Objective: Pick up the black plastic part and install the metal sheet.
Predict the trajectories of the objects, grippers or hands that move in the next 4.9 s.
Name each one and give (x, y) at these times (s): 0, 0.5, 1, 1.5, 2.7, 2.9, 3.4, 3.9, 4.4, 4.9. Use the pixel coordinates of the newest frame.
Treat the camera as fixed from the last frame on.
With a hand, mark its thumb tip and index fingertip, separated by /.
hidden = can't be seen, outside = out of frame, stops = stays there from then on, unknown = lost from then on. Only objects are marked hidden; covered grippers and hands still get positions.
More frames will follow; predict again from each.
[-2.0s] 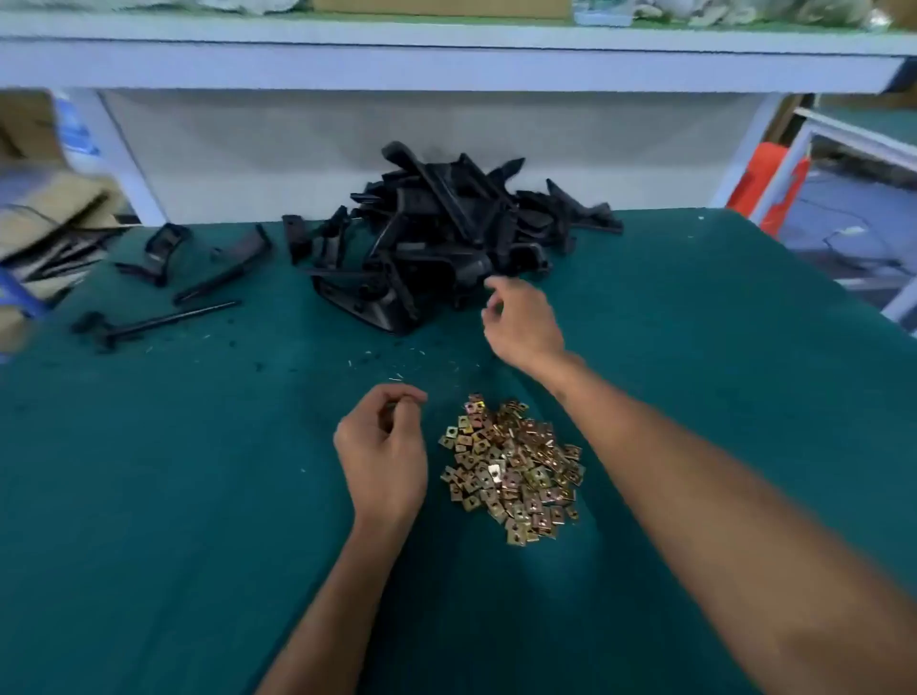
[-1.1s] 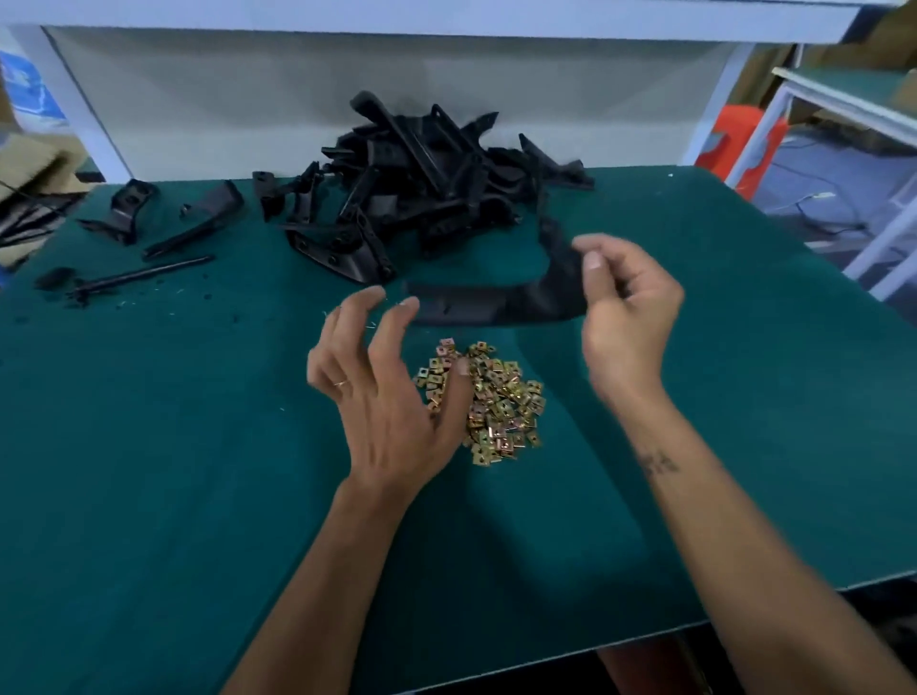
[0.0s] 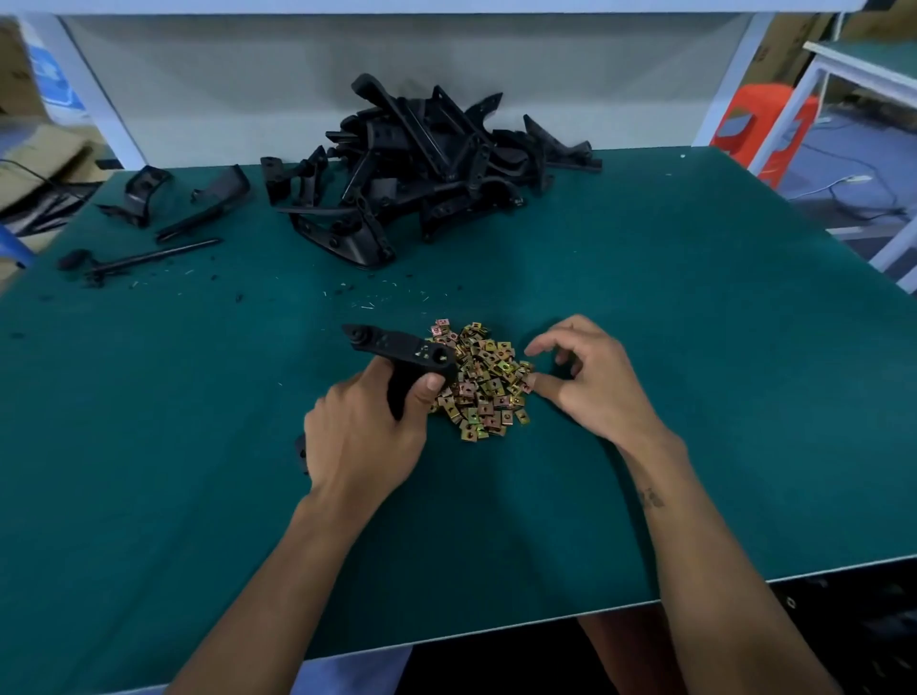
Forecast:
black plastic bracket: (405, 358) (450, 383) (452, 384) (441, 378) stops
brass metal clip: hidden (497, 362) (495, 343) (477, 357) (470, 360) (471, 362) (479, 383) stops
left hand: (431, 368)/(396, 387) (476, 400)/(438, 401) (480, 402)/(437, 402) (465, 395)/(423, 396) (460, 388)/(423, 402) (451, 391)/(422, 408) (441, 408)/(421, 417) (454, 389)/(420, 412) (456, 388)/(421, 410) (461, 394)/(422, 415)
right hand: (524, 378)/(524, 356) (494, 366)/(495, 364) (499, 347)/(494, 339) (478, 358)/(485, 351) (475, 358)/(479, 359) (477, 355)/(477, 367) (489, 365)/(493, 394) (539, 321)/(515, 325) (492, 352)/(491, 348) (484, 342)/(488, 340)

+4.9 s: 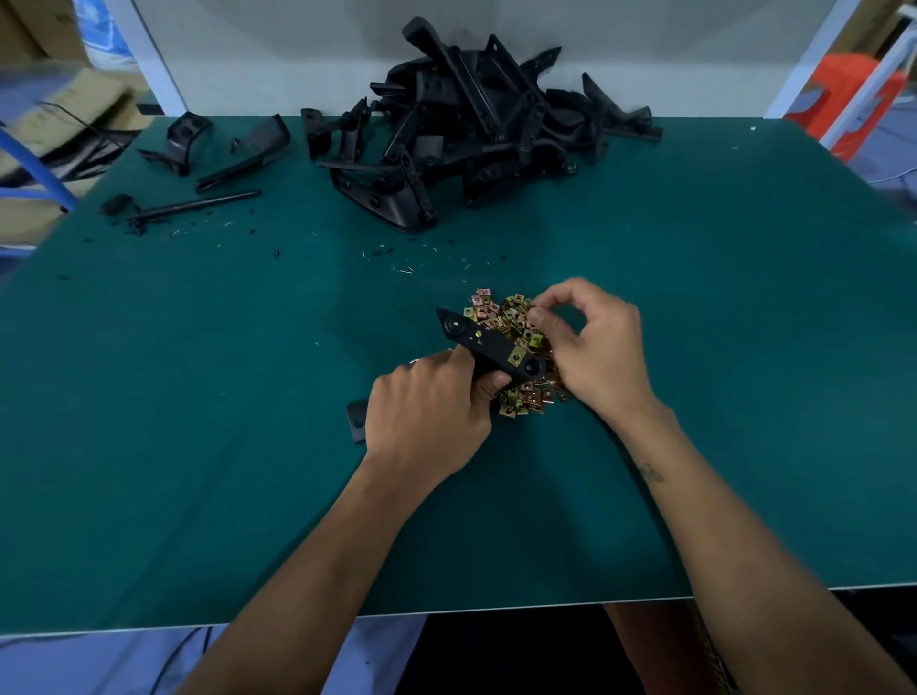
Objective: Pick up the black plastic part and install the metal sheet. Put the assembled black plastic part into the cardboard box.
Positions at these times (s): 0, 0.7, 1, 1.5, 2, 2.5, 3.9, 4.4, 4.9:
black plastic bracket: hidden hidden hidden hidden hidden hidden hidden (530, 158) (569, 125)
brass metal clip: (517, 354) (531, 375) (528, 372) (525, 366) (521, 360) (518, 354) hidden hidden hidden
brass metal clip: (533, 315) (499, 321) (496, 328) (496, 327) (492, 335) (477, 331) hidden hidden hidden
left hand: (503, 367)/(460, 386) (503, 381)/(475, 383) (501, 376)/(474, 378) (506, 374)/(472, 388) (501, 376)/(471, 385) (499, 362)/(466, 380) (604, 344)/(637, 344) (364, 286)/(386, 277) (368, 283)/(390, 273)
right hand: (528, 315)/(533, 313) (505, 317)/(499, 312) (504, 320)/(503, 316) (507, 317)/(506, 317) (501, 325)/(499, 328) (528, 322)/(496, 326) (709, 386)/(700, 382) (557, 168)/(588, 147) (620, 133)/(625, 128)

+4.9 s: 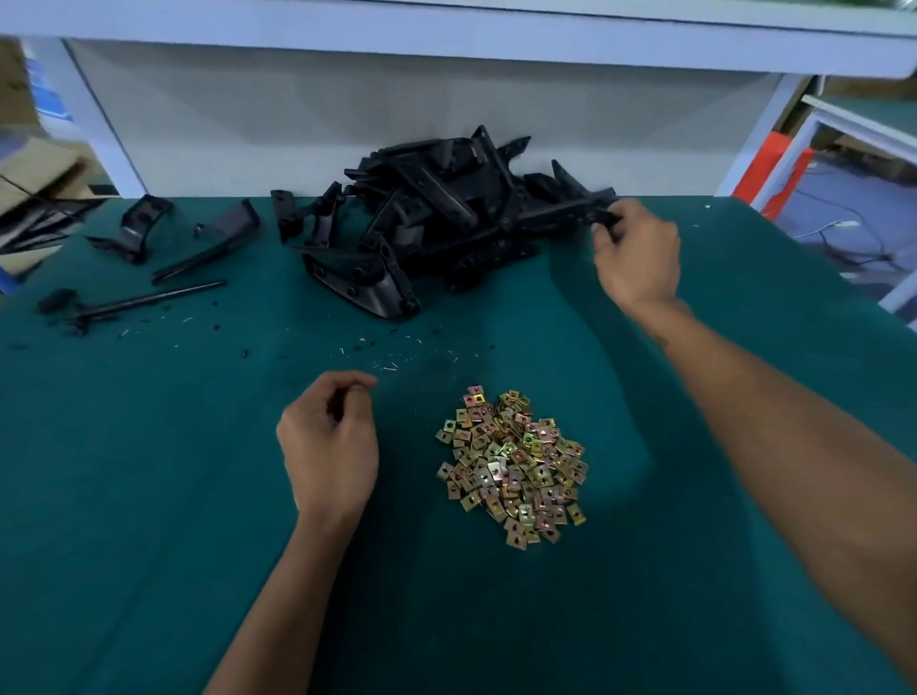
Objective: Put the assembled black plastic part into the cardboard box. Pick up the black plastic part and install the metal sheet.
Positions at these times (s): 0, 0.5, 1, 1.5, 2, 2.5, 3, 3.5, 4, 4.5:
black plastic bracket: (552, 216) (651, 295) (483, 386) (421, 424) (427, 412) (446, 395) (480, 375) (468, 391) (478, 401) (474, 398)
brass metal clip: hidden hidden hidden hidden (545, 418) (555, 396) (524, 343) (518, 379) (510, 389) (513, 386)
left hand: (353, 395)/(378, 384) (375, 401)/(400, 393) (461, 465)/(453, 365) (434, 396)/(451, 449) (421, 399)/(442, 410) (469, 407)/(423, 450) (527, 411)/(445, 400) (504, 423)/(434, 413) (513, 432)/(443, 416) (510, 427)/(443, 408)
right hand: (602, 224)/(606, 219) (703, 324)/(706, 314) (504, 450)/(492, 416) (571, 412)/(559, 408) (560, 423)/(547, 421) (567, 403)/(564, 401) (533, 346)/(527, 338) (526, 379)/(527, 373) (523, 387)/(515, 384) (523, 382)/(516, 381)

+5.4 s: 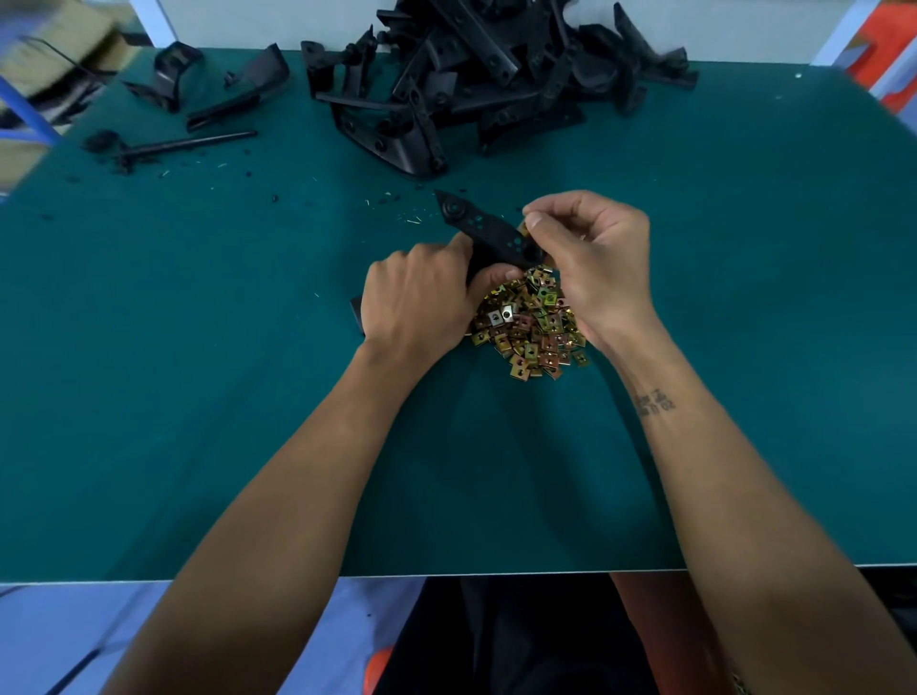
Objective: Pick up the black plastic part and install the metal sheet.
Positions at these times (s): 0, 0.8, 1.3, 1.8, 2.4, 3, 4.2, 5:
brass metal clip: (524, 228) (520, 225) (428, 370) (428, 370) hidden hidden (512, 223) (516, 232)
left hand: (519, 266)/(458, 255) (514, 260)/(455, 260) (496, 249)/(450, 275) (497, 249)/(451, 265) (497, 252)/(449, 278) (502, 243)/(449, 249) (505, 248)/(450, 246) (505, 250)/(451, 254)
right hand: (529, 218)/(526, 214) (521, 230)/(521, 220) (501, 221)/(493, 250) (428, 417)/(447, 418) (386, 480)/(393, 473) (515, 216)/(526, 215) (517, 212)/(521, 218) (512, 224)/(515, 216)

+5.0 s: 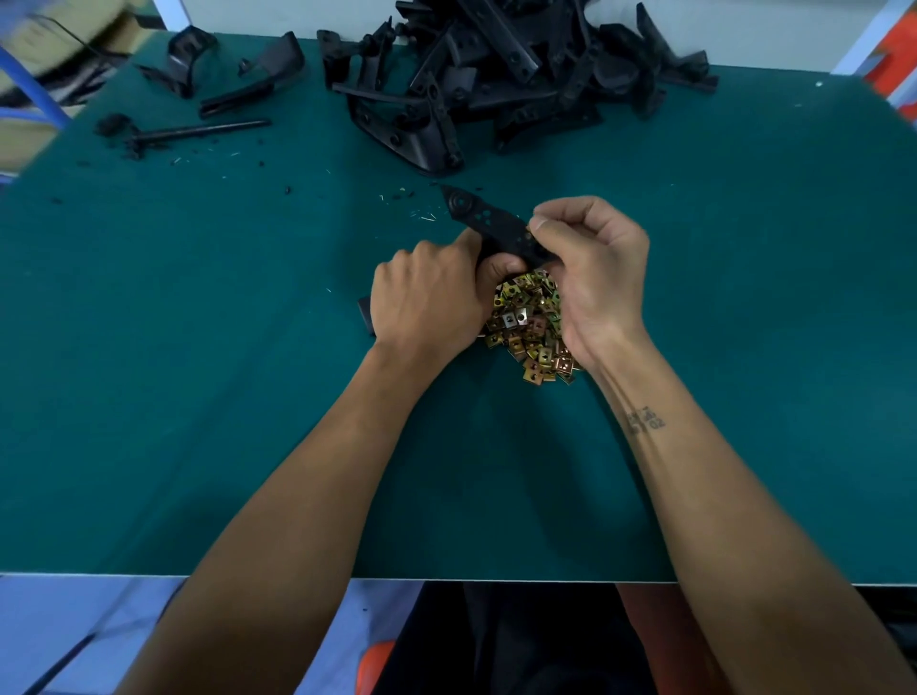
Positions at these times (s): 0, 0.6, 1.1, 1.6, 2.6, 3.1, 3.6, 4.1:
black plastic bracket: (496, 232) (498, 236) (493, 232) (493, 229) (490, 226) (506, 242) (472, 212) (475, 216)
brass metal clip: (532, 234) (538, 233) (533, 226) (528, 227) (519, 234) (534, 255) (499, 208) (504, 215)
left hand: (523, 252)/(467, 253) (522, 252)/(464, 256) (520, 250)/(461, 260) (517, 244)/(455, 270) (519, 241)/(463, 257) (526, 257)/(477, 254) (494, 226)/(452, 248) (496, 229)/(454, 244)
right hand: (531, 226)/(535, 218) (558, 222)/(561, 264) (538, 226)/(542, 236) (549, 218)/(561, 258) (539, 222)/(533, 254) (551, 222)/(534, 258) (502, 285)/(511, 278) (515, 286)/(517, 280)

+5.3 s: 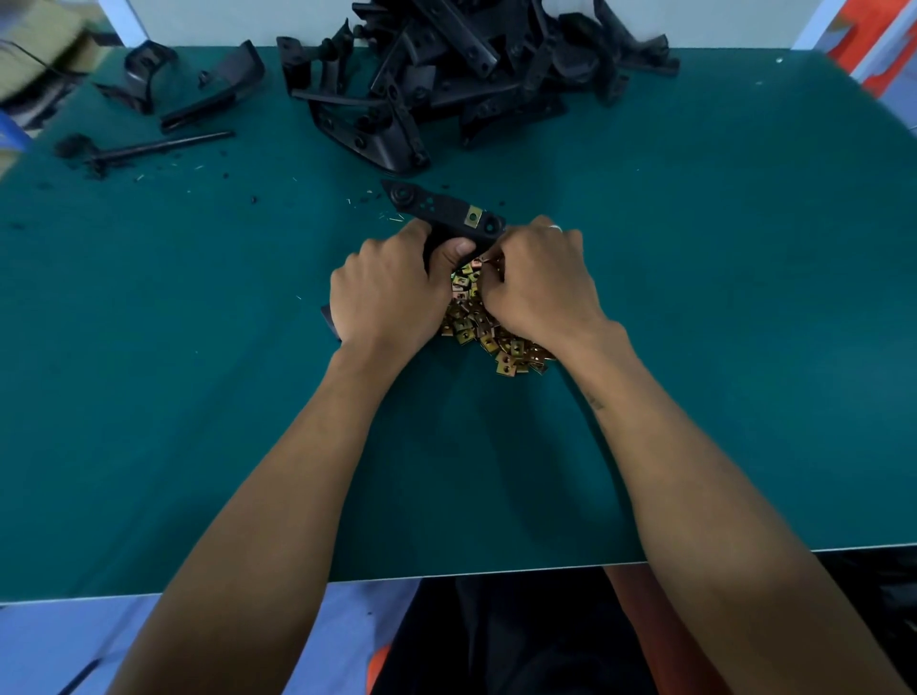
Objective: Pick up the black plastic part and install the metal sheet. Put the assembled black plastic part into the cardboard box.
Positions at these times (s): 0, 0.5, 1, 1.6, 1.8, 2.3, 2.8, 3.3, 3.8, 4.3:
black plastic bracket: (443, 219) (464, 232) (472, 240) (469, 239) (468, 238) (461, 243) (432, 203) (618, 152) outside hidden
brass metal clip: (473, 216) (494, 236) (504, 248) (503, 255) (502, 255) (482, 226) (460, 196) (622, 109) hidden hidden
brass metal clip: hidden (509, 188) (496, 186) (472, 212) (478, 208) (462, 237) (410, 187) (558, 137) hidden hidden
left hand: (468, 234)/(426, 245) (487, 247)/(437, 258) (493, 255)/(447, 260) (494, 256)/(452, 252) (493, 255)/(455, 250) (474, 258)/(442, 273) (437, 210)/(414, 239) (612, 159)/(573, 228) outside outside
right hand: (491, 265)/(499, 273) (516, 193)/(498, 176) (497, 198)/(494, 178) (472, 209)/(484, 208) (482, 201)/(491, 205) (471, 227)/(471, 239) (468, 226)/(495, 160) (594, 268)/(567, 312) outside outside

